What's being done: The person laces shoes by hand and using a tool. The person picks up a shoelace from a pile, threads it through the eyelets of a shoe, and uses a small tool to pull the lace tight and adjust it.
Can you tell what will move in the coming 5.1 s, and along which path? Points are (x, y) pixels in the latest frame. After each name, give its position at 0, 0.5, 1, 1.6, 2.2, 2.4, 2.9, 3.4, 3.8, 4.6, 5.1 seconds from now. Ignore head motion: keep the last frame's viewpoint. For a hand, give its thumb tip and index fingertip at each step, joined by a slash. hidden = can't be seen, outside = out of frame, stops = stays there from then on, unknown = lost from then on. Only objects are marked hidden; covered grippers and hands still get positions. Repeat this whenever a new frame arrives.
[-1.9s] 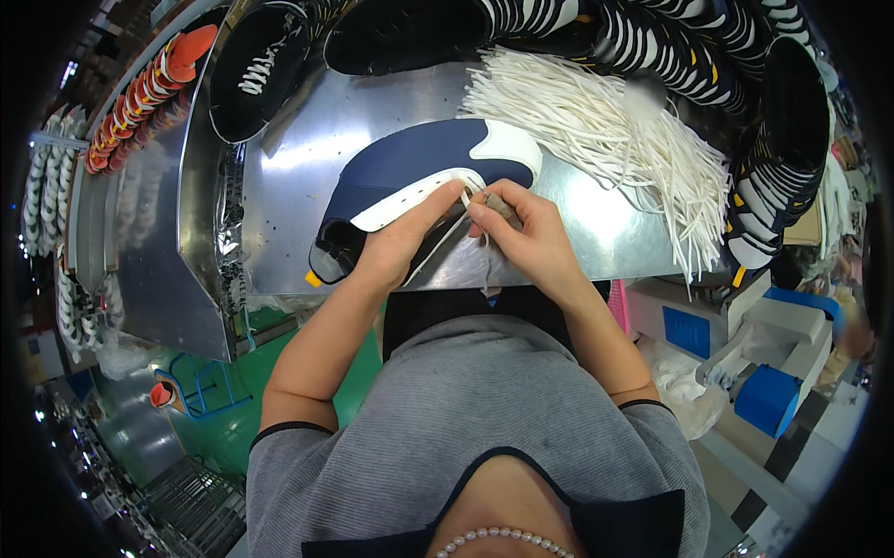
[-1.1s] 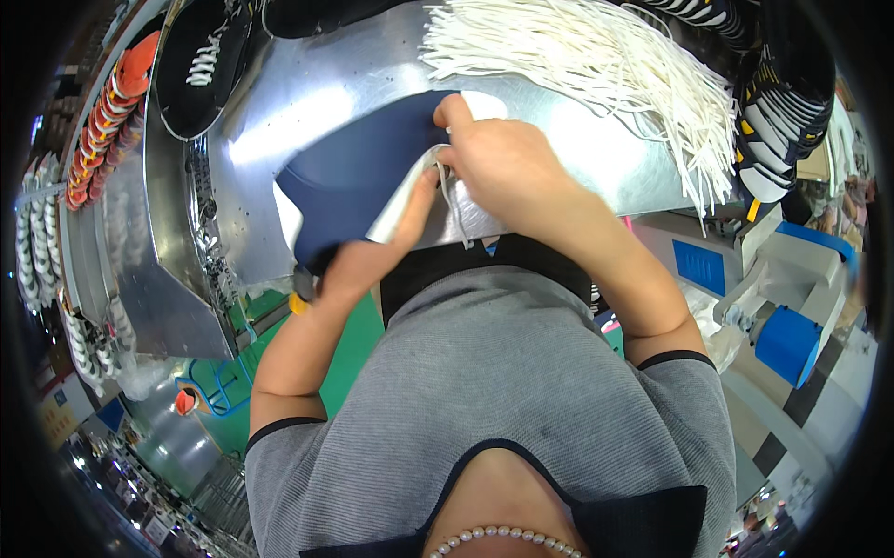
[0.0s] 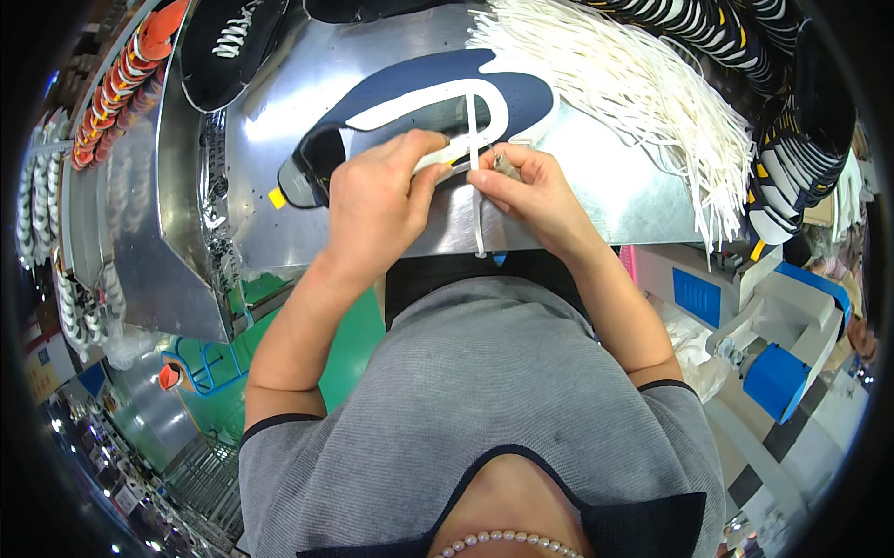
navy and white shoe upper: (426, 123) (423, 107) (428, 133) (431, 134) (432, 145) (426, 156) (416, 151) (420, 148) (430, 140) (490, 144) (474, 138)
white shoelace: (475, 165) (518, 192) (487, 146) (491, 121) (494, 117) (487, 143) (485, 214) (477, 212) (462, 176) (285, 116) (551, 199)
small lacing awl: (504, 166) (584, 290) (516, 105) (526, 161) (544, 145) (550, 140) (564, 126) (563, 141) (568, 142) (622, 152) (599, 131)
left hand: (441, 163)/(437, 144) (432, 132)/(426, 104) (464, 167)/(453, 144) (469, 137)/(450, 140) (468, 176)/(469, 152) (449, 176)/(453, 153) (438, 179)/(438, 184) (440, 172)/(438, 164) (379, 131)/(377, 120) (163, 127)/(158, 130) (490, 171)/(493, 160)
right hand: (479, 176)/(479, 185) (561, 297)/(560, 286) (477, 106)/(482, 102) (517, 155)/(518, 149) (485, 173)/(496, 160) (495, 185)/(509, 171) (506, 150)/(555, 126) (510, 151)/(554, 146) (521, 150)/(556, 149) (585, 147)/(604, 155) (587, 132)/(599, 135)

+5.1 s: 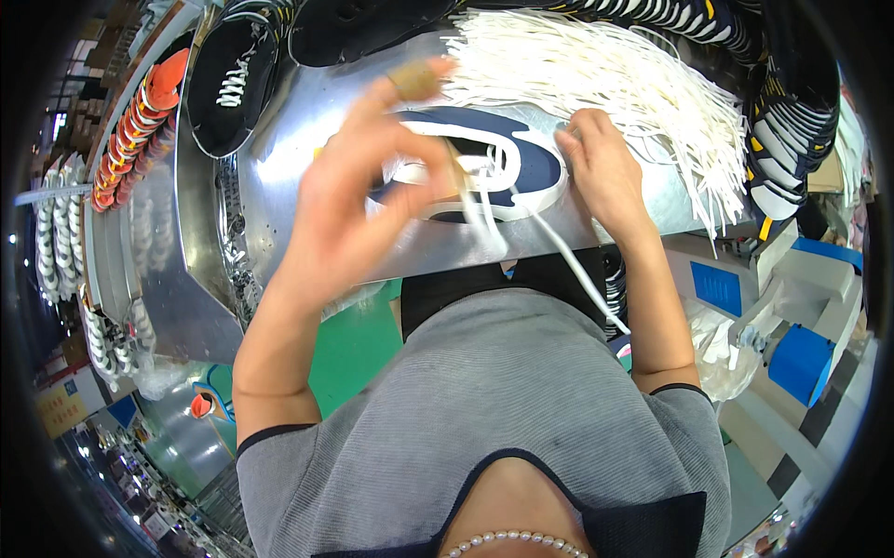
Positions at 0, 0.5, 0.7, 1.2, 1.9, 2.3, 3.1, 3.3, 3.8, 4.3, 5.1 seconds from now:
navy and white shoe upper: (454, 162) (454, 163) (443, 181) (443, 175) (437, 179) (440, 186) (443, 177) (445, 180) (452, 178) (444, 190) (431, 213)
white shoelace: (500, 209) (517, 192) (503, 204) (497, 214) (490, 248) (495, 195) (483, 185) (487, 184) (483, 180) (487, 253) (474, 219)
small lacing awl: (573, 134) (538, 148) (513, 157) (493, 162) (501, 148) (506, 139) (516, 117) (508, 145) (489, 216) (487, 202) (480, 167)
left hand: (439, 193)/(441, 183) (441, 176)/(433, 151) (448, 154)/(451, 182) (462, 167)/(451, 162) (464, 185)/(468, 180) (465, 184)/(461, 166) (445, 214)/(448, 202) (455, 206)/(443, 186) (465, 216)/(453, 201) (461, 232)/(451, 225) (455, 205)/(427, 175)
right hand: (560, 138)/(574, 138) (502, 154)/(501, 147) (483, 162)/(491, 140) (476, 172)/(490, 148) (474, 190)/(486, 155) (495, 141)/(492, 132) (510, 122)/(510, 106) (511, 185)/(511, 162) (495, 216)/(501, 201) (487, 211)/(484, 201) (452, 186)/(452, 182)

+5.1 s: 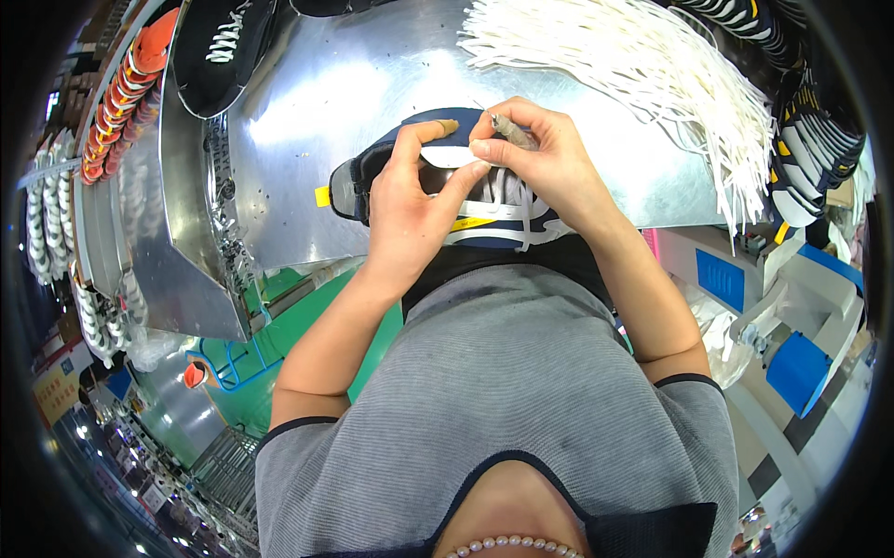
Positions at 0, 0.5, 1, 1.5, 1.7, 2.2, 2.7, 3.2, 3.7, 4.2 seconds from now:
navy and white shoe upper: (450, 179) (466, 173) (465, 166) (483, 156) (490, 151) (486, 113) (487, 124) (483, 135) stops
white shoelace: (500, 188) (503, 189) (509, 169) (525, 158) (525, 161) (526, 141) (523, 181) (532, 131) (542, 130) (534, 127)
small lacing awl: (511, 131) (527, 173) (565, 153) (590, 137) (562, 204) (591, 185) (543, 273) (572, 120) (588, 179) (541, 174)
left hand: (479, 172)/(447, 135) (472, 170)/(447, 129) (458, 159)/(443, 113) (465, 181)/(442, 127) (491, 206)/(485, 166) (498, 152)/(489, 137) (496, 156)/(496, 130) (511, 176)/(497, 143) (522, 164)/(496, 145) (518, 177)/(493, 157)
right hand: (477, 150)/(477, 145) (513, 176)/(525, 166) (551, 155)/(553, 134) (550, 137)/(566, 127) (538, 207)/(559, 199) (545, 204)/(551, 197) (521, 278)/(517, 268) (542, 113)/(544, 108) (567, 166)/(581, 149) (544, 178)/(553, 177)

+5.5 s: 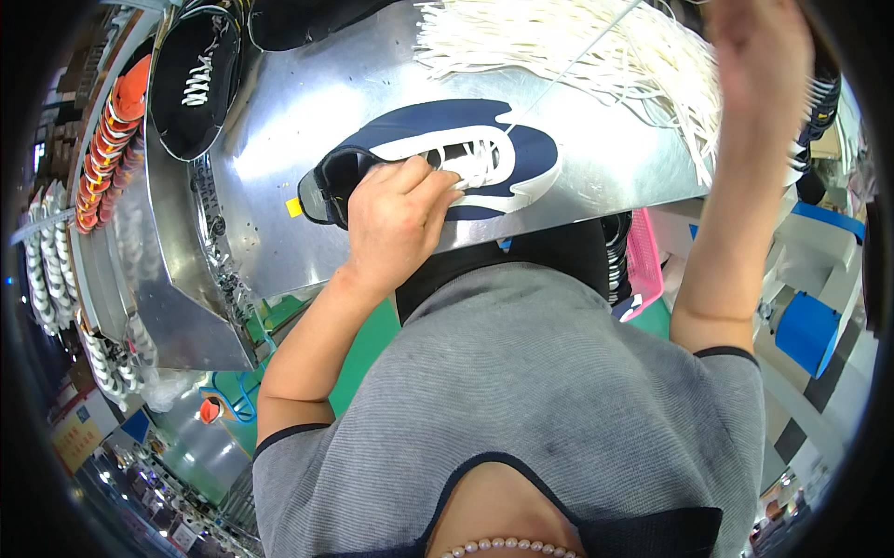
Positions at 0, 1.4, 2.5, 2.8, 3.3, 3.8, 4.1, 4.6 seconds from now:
navy and white shoe upper: (433, 160) (414, 164) (430, 162) (432, 156) (442, 140) (432, 155) (426, 147) (427, 142)
white shoelace: (475, 160) (455, 177) (439, 151) (441, 148) (471, 141) (460, 144) (449, 136) (458, 129)
small lacing awl: hidden hidden (464, 164) (466, 160) (531, 199) (507, 149) (492, 146) (472, 173)
left hand: (449, 193)/(447, 182) (433, 163)/(421, 132) (441, 170)/(426, 129) (441, 158)/(429, 124) (430, 128)/(413, 104) (440, 185)/(425, 159) (449, 172)/(425, 158) (451, 184)/(438, 170)
right hand: outside (462, 152)/(466, 132) (463, 172)/(445, 153) (463, 163)/(451, 148) (498, 197)/(488, 180) (460, 162)/(464, 164) (458, 148)/(461, 141) (471, 178)/(485, 177)

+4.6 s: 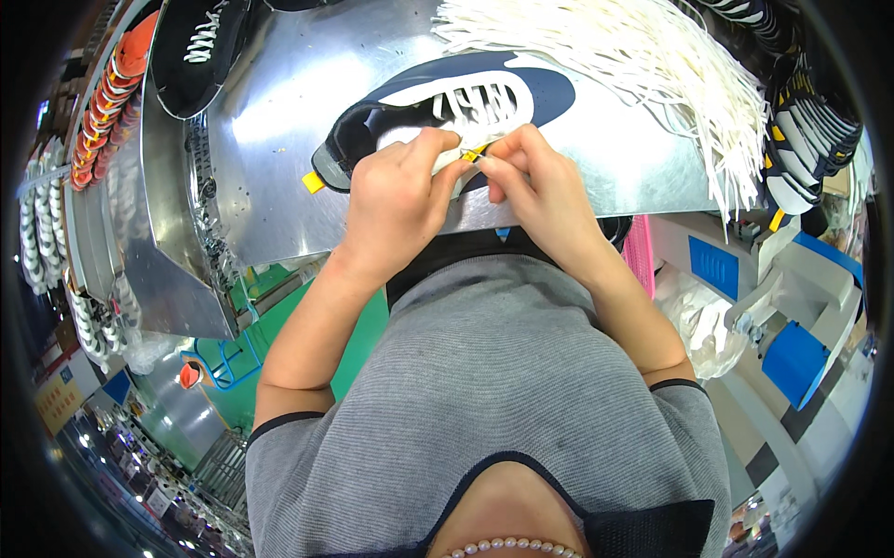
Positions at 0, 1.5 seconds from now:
white shoelace: (475, 107) (494, 124)
small lacing awl: (483, 156) (560, 102)
left hand: (460, 165)/(448, 148) (376, 176)/(351, 150)
right hand: (482, 162)/(496, 162) (536, 101)/(535, 93)

